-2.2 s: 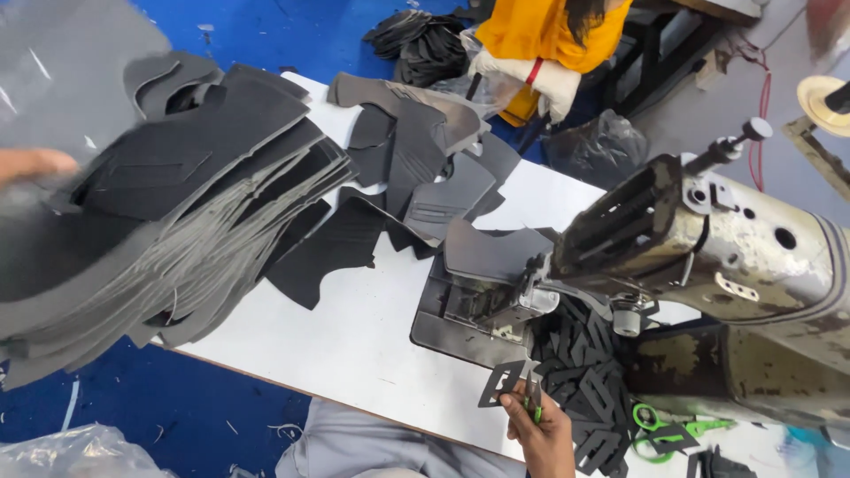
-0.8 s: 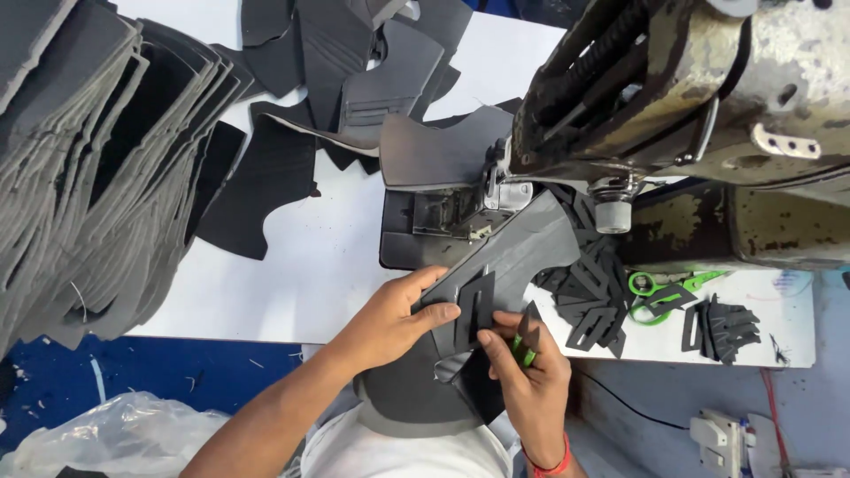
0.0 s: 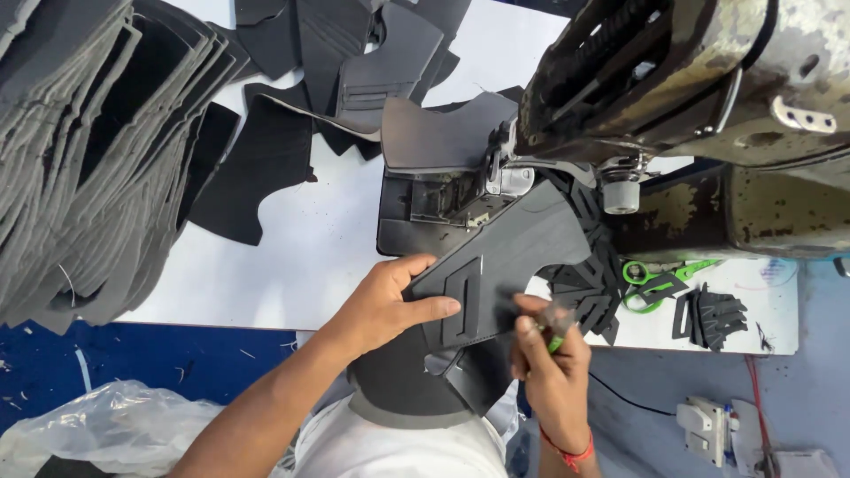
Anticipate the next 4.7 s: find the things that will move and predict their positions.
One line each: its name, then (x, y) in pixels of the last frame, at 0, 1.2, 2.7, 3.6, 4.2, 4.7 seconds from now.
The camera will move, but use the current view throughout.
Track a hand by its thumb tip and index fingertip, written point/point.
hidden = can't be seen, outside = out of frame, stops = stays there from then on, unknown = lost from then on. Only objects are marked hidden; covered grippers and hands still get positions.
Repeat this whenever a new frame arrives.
green-handled thread snips: (555, 332) (554, 321) (516, 272) (532, 226) (533, 214) (535, 200)
dark grey shoe upper: (465, 308) (513, 296) (444, 248) (456, 225) (455, 201) (462, 176)
small black slotted patch: (461, 300) (516, 285) (456, 234) (473, 180) (475, 156) (482, 127)
left hand: (455, 307)/(461, 282) (506, 296)/(497, 258) (467, 201)/(455, 206) (484, 184)/(466, 146) (489, 180)/(469, 108) (475, 152)/(476, 113)
right hand: (525, 319)/(517, 303) (515, 315)/(517, 289) (476, 267)/(478, 239) (488, 220)/(493, 211) (493, 207)/(515, 193) (507, 185)/(521, 180)

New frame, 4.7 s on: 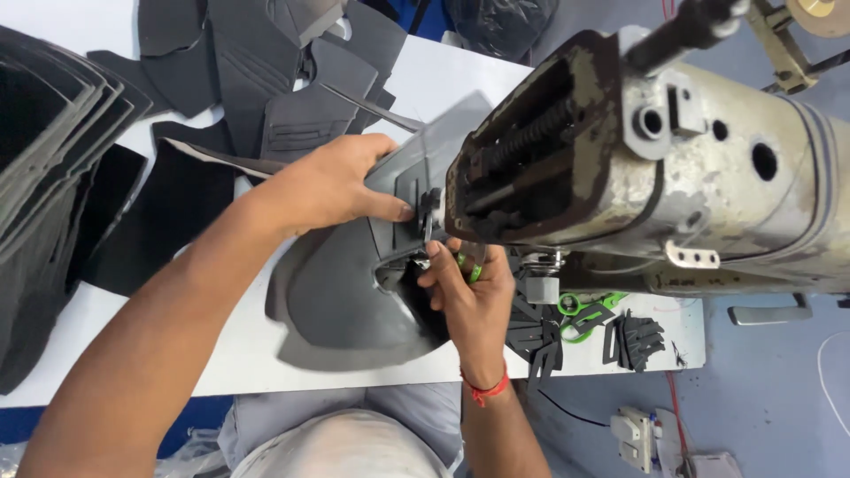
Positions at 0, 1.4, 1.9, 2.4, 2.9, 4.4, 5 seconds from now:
green-handled thread snips: (470, 263) (425, 390) (426, 382) (417, 376) (347, 275) (467, 299) (469, 283)
dark grey shoe upper: (392, 252) (417, 231) (432, 247) (433, 230) (416, 247) (398, 270) (405, 250)
small black slotted patch: (412, 202) (395, 199) (417, 195) (408, 206) (371, 223) (397, 254) (399, 228)
grey-brown shoe upper: (365, 109) (365, 109) (273, 176) (336, 144) (247, 119) (296, 5) (296, 5)
left hand: (406, 225)/(409, 177) (288, 159)/(285, 143) (376, 183)/(373, 139) (362, 179)/(380, 116) (277, 236)/(265, 195) (405, 293)/(383, 217) (412, 260)/(383, 190)
right hand: (442, 249)/(457, 241) (394, 385)/(396, 382) (396, 383)/(396, 382) (395, 374)/(391, 376) (335, 289)/(339, 292) (436, 293)/(460, 248) (435, 272)/(451, 240)

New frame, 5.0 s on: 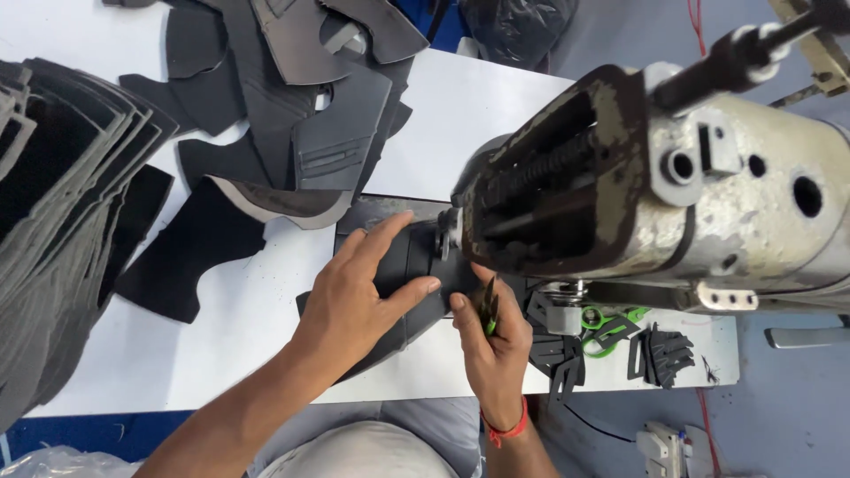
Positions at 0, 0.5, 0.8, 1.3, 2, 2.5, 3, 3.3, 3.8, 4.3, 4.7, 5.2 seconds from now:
green-handled thread snips: (490, 308) (491, 287) (577, 341) (478, 333) (505, 301) (515, 278) hidden hidden hidden (517, 329) (473, 339) (505, 300)
dark grey shoe upper: (425, 272) (416, 250) (387, 264) (394, 273) (414, 285) (416, 265) (403, 244) (433, 241) (441, 247) (438, 271) (424, 267) (410, 261)
small black slotted patch: (420, 252) (423, 223) (412, 273) (415, 267) (442, 275) (446, 229) (459, 257) (468, 274) (479, 281) (461, 276) (452, 275) (448, 265)
left hand: (433, 287)/(404, 215) (413, 218)/(394, 173) (418, 343)/(410, 362) (402, 287)/(388, 223) (420, 288)/(404, 235) (424, 242)/(426, 193) (443, 198)/(469, 161) (435, 274)/(422, 248) (442, 286)/(432, 264) (423, 264)/(414, 258) (421, 302)/(398, 224) (416, 288)/(399, 205)
right hand: (456, 297)/(472, 264) (465, 262)/(463, 265) (540, 314)/(555, 302) (444, 318)/(467, 272) (471, 290)/(480, 268) (482, 259)/(477, 260) (539, 243)/(552, 217) (525, 282)/(541, 267) (519, 296)/(523, 306) (482, 320)/(491, 293) (439, 336)/(452, 300) (478, 287)/(481, 262)

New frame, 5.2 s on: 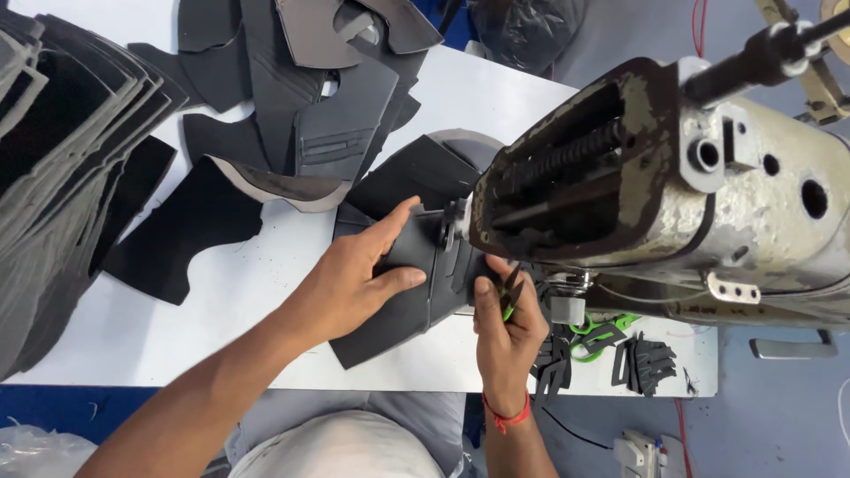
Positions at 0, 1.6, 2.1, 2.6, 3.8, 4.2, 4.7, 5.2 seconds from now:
green-handled thread snips: (509, 296) hidden (623, 284) (692, 407) (478, 435) (523, 435) (482, 434) (474, 425)
dark grey shoe upper: (418, 252) (422, 207) stops
small black slotted patch: (454, 260) (468, 186) stops
dark grey shoe upper: hidden hidden hidden hidden (427, 408) (437, 393) (438, 397) (431, 390)
small black slotted patch: hidden hidden hidden (672, 364) (432, 401) (433, 394) (434, 394) (431, 379)
right hand: (484, 282)/(488, 258) (551, 275)/(549, 268) (603, 262)/(604, 266) (650, 368)/(654, 376) (441, 427)/(455, 403) (501, 415)/(493, 399) (447, 423)/(442, 398) (441, 417)/(442, 382)

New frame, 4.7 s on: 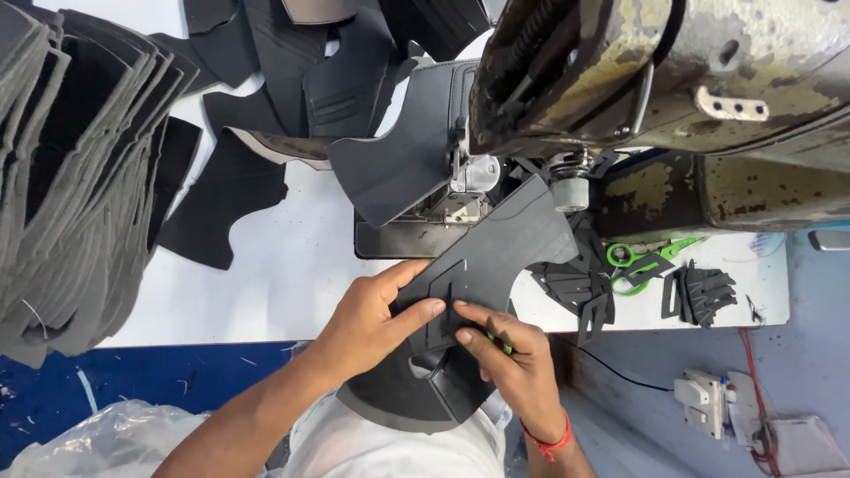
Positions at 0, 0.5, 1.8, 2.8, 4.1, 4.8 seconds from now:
green-handled thread snips: (502, 341) (493, 335) (489, 270) (490, 223) (501, 359) (452, 332)
dark grey shoe upper: (414, 139) (414, 139) (414, 139) (414, 139) (414, 139) (332, 137)
dark grey shoe upper: (452, 308) (453, 310) (431, 284) (421, 241) (445, 174) (460, 194)
small black slotted patch: (448, 305) (448, 297) (432, 258) (432, 192) (418, 142) (433, 169)
left hand: (441, 307)/(438, 268) (435, 303)/(430, 255) (430, 195)/(421, 199) (439, 172)/(413, 123) (425, 153)/(391, 121) (365, 121)/(344, 136)
right hand: (466, 334)/(459, 312) (461, 331)/(458, 299) (448, 272)/(450, 241) (450, 216)/(474, 197) (461, 347)/(471, 337) (423, 333)/(426, 325)

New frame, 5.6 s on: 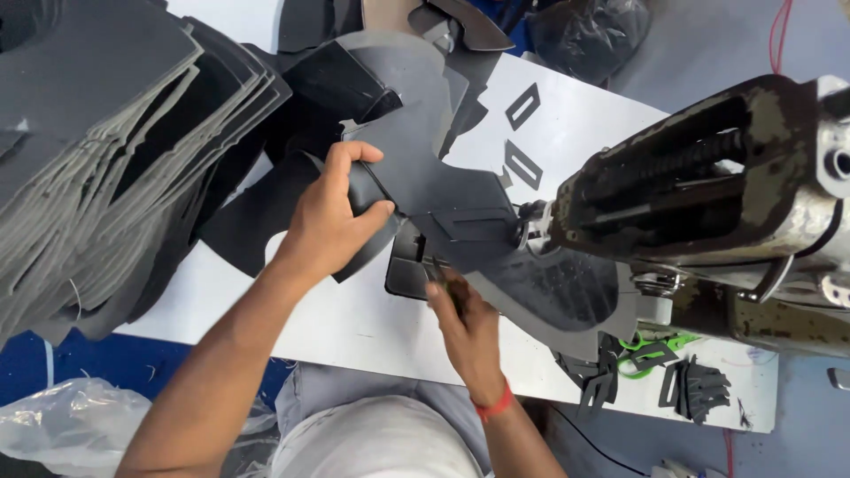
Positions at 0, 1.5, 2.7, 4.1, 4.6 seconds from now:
green-handled thread snips: (442, 279) (572, 300) (562, 270) (573, 294) (571, 275)
dark grey shoe upper: (339, 153) (405, 104) stops
dark grey shoe upper: (498, 246) (473, 283) (470, 233) (474, 284) (476, 256)
small black slotted patch: (474, 224) (479, 268) (490, 204) (506, 268) (505, 222)
left hand: (389, 208)/(372, 154) (508, 283)/(484, 210) (497, 186)/(476, 168) (499, 264)/(490, 212) (508, 220)/(506, 170)
right hand: (433, 289)/(437, 280) (543, 289)/(560, 259) (546, 255)/(548, 250) (544, 282)/(554, 256) (551, 255)/(542, 258)

